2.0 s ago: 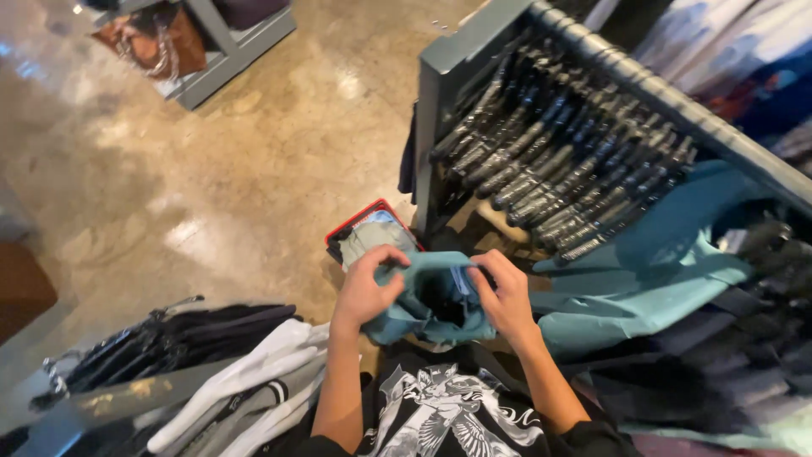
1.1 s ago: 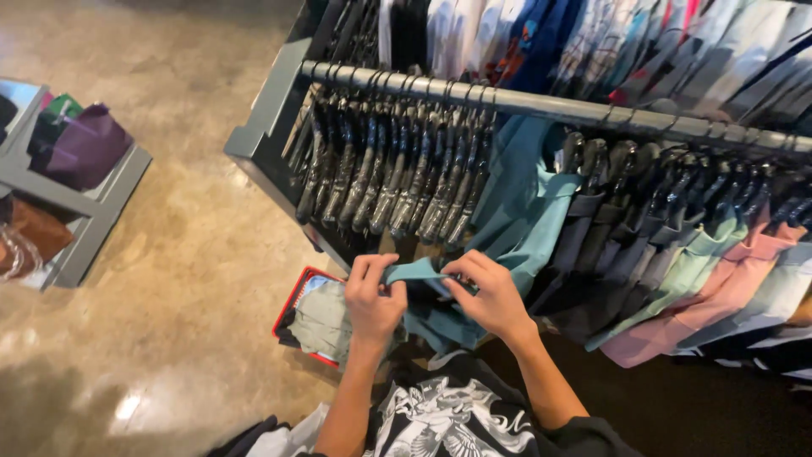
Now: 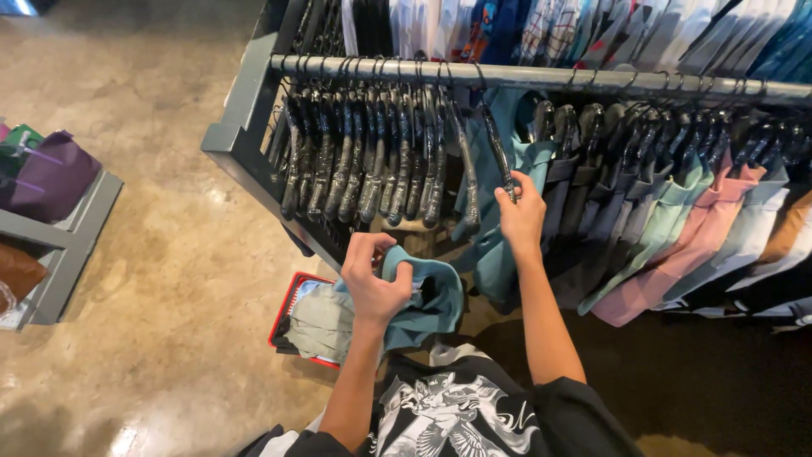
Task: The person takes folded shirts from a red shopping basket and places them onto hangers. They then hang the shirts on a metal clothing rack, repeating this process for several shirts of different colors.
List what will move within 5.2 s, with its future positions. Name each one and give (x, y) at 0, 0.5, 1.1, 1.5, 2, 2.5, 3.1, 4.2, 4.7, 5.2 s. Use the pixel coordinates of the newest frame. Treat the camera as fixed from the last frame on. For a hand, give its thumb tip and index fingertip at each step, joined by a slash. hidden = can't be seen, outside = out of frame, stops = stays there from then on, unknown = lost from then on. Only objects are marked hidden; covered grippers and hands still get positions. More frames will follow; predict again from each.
teal polo shirt: (421, 298) (427, 274) (427, 269) (354, 264) (397, 312) (396, 320) (487, 292) (572, 243) (524, 189) (497, 197)
black plastic hanger: (496, 146) (543, 176) (517, 285) (457, 272) (448, 262) (423, 267) (496, 246) (656, 211) (547, 128) (529, 126)
left hand: (398, 257)/(390, 244) (392, 237)/(385, 227) (426, 237)/(418, 220) (440, 276)/(448, 245) (418, 286)/(435, 253) (391, 292)/(403, 255) (456, 264)/(474, 234) (646, 190)/(680, 162) (478, 118)/(481, 117) (476, 160)/(499, 133)
right hand: (499, 190)/(512, 174) (574, 266)/(587, 239) (570, 355)/(564, 320) (522, 327)/(513, 294) (475, 299)/(460, 279) (513, 273)/(502, 265) (608, 315)/(602, 295) (609, 348)/(603, 326) (537, 225)/(525, 216) (515, 190)/(510, 183)

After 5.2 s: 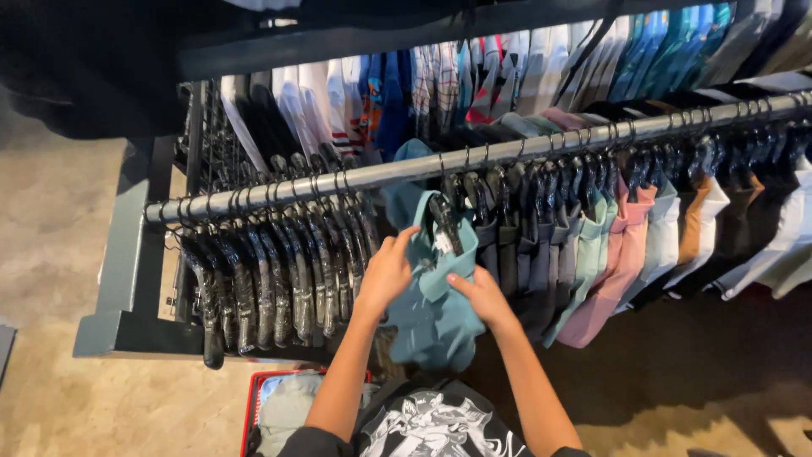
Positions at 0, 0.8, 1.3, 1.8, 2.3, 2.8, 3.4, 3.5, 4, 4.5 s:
teal polo shirt: (434, 292) (457, 289) (460, 285) (458, 283) (455, 279) (456, 282) (462, 277) (463, 281) (449, 282) (428, 263)
black plastic hanger: (443, 222) (448, 225) (437, 220) (437, 220) (437, 220) (437, 220) (437, 220) (437, 220) (433, 211) (433, 206)
left hand: (401, 262)/(415, 228) (422, 274)/(430, 258) (427, 284)/(424, 277) (426, 285)/(424, 281) (423, 285)/(418, 280) (426, 285)/(423, 282) (424, 271)/(427, 268) (424, 268)/(427, 267) (421, 273)/(419, 256) (444, 275)/(426, 246)
right hand: (450, 277)/(444, 267) (486, 272)/(503, 257) (456, 291)/(454, 297) (437, 285)/(434, 289) (435, 290)/(431, 288) (434, 287)/(429, 286) (430, 279)/(429, 278) (429, 277)/(427, 275) (476, 298)/(480, 290) (439, 308)/(446, 288)

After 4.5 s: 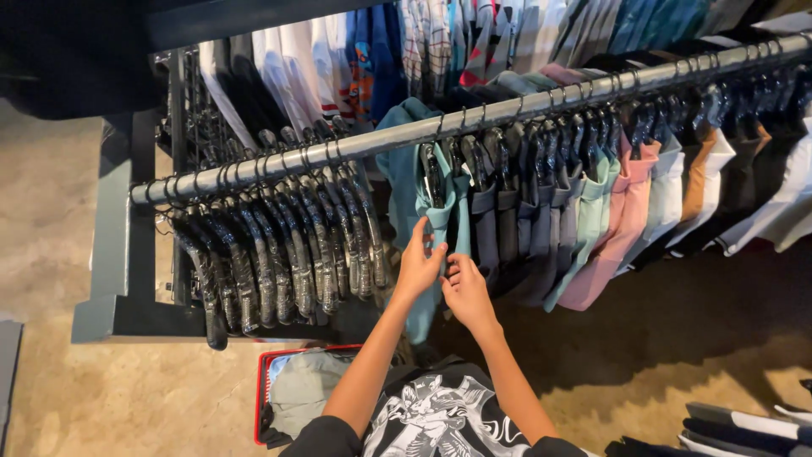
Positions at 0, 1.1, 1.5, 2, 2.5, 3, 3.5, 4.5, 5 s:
grey-green polo shirt: (302, 390) (302, 390) (302, 390) (302, 390) outside outside outside outside outside
black plastic hanger: (431, 174) (395, 225) stops
left hand: (444, 245)/(424, 217) (368, 371)/(370, 364) (344, 437)/(352, 430) (356, 452)/(363, 448) (372, 456)/(375, 456) (365, 455)/(365, 453) outside outside outside
right hand: (441, 280)/(448, 259) (407, 381)/(406, 379) (436, 441)/(418, 445) (370, 439)/(372, 434) (390, 384)/(383, 386) (358, 386)/(357, 383) outside outside outside

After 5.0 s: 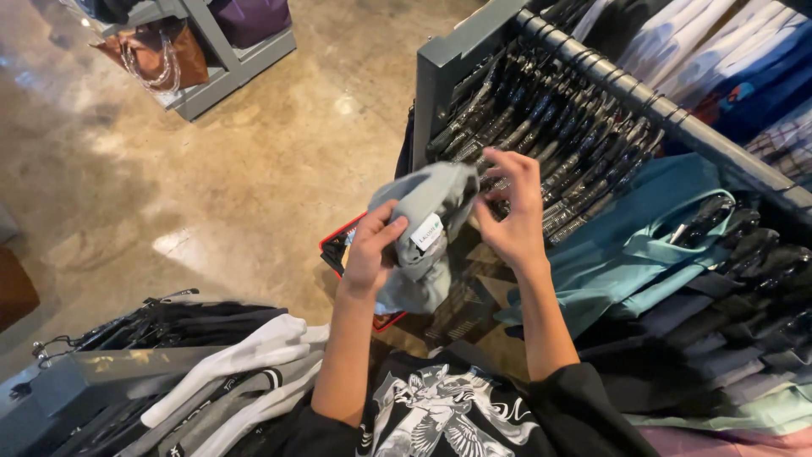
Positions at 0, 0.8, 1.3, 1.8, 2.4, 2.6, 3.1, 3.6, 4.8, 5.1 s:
grey-green polo shirt: (422, 235) (439, 273) (464, 250) (435, 298) (439, 287) (439, 278) (425, 281) (446, 311) (502, 363) (482, 352)
black plastic hanger: hidden hidden hidden (616, 191) (654, 188) (687, 193) (668, 313) (612, 399) (589, 363) (592, 367)
left hand: (395, 215)/(409, 199) (388, 246)/(395, 216) (418, 264)/(417, 254) (432, 253)/(425, 245) (417, 245)/(409, 245) (420, 244)/(409, 246) (426, 227)/(414, 220) (458, 252)/(462, 232) (566, 370)/(638, 362) (539, 362)/(571, 342)
right hand: (482, 193)/(492, 145) (497, 227)/(493, 216) (554, 232)/(549, 203) (596, 214)/(623, 203) (629, 222)/(646, 214) (664, 239)/(680, 226) (670, 347)/(694, 323) outside (611, 412)/(610, 378) (648, 383)/(629, 389)

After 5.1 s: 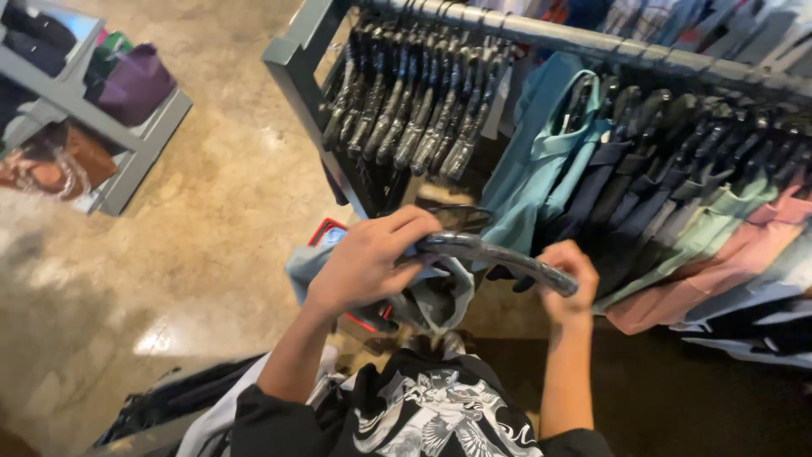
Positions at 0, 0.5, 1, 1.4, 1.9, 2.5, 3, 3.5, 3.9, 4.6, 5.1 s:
grey-green polo shirt: (412, 292) (413, 287) (515, 323) (575, 340) (615, 263) (530, 163) (514, 157) (540, 151) (522, 159) (545, 149) (549, 169)
black plastic hanger: (457, 246) (435, 256) (502, 286) (614, 322) (696, 202) (579, 81) (572, 72) (571, 64) (571, 81) (577, 29) (577, 29)
left hand: (425, 267)/(438, 236) (385, 273)/(402, 239) (442, 289)/(464, 263) (559, 318)/(603, 300) (665, 203)/(709, 164) (510, 54)/(525, 44) (527, 103)/(558, 75) (546, 118)/(557, 78) (519, 107)/(536, 96) (523, 128)/(532, 121) (532, 133)/(538, 126)
right hand: (567, 254)/(555, 266) (536, 258)/(536, 259) (627, 349)/(650, 310) (617, 378)/(620, 353) (646, 340)/(647, 324) (559, 168)/(552, 167) (555, 157)/(558, 160) (551, 150)/(563, 150) (559, 157)/(560, 158) (527, 162)/(545, 153) (536, 193)/(566, 199)

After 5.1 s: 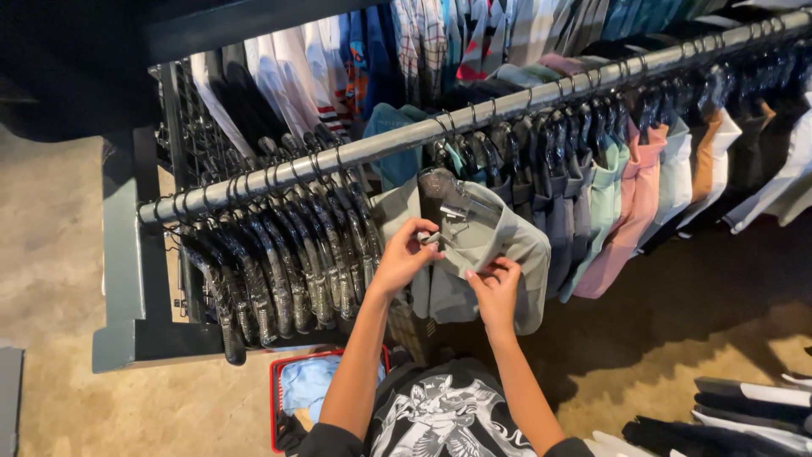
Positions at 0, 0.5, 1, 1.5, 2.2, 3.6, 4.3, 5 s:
grey-green polo shirt: (469, 256) (466, 258) (463, 252) (467, 252) (464, 257) (438, 254) stops
left hand: (435, 242)/(436, 230) (430, 245)/(429, 230) (428, 245)/(427, 232) (427, 248)/(418, 244) (420, 255)/(416, 244) (421, 254)/(397, 216) (426, 272)/(422, 241) (413, 258)/(429, 253)
right hand: (469, 273)/(495, 259) (450, 257)/(481, 222) (439, 255)/(459, 222) (433, 250)/(441, 237) (430, 260)/(434, 248) (444, 226)/(448, 218) (447, 232)/(442, 216) (449, 229)/(446, 223)

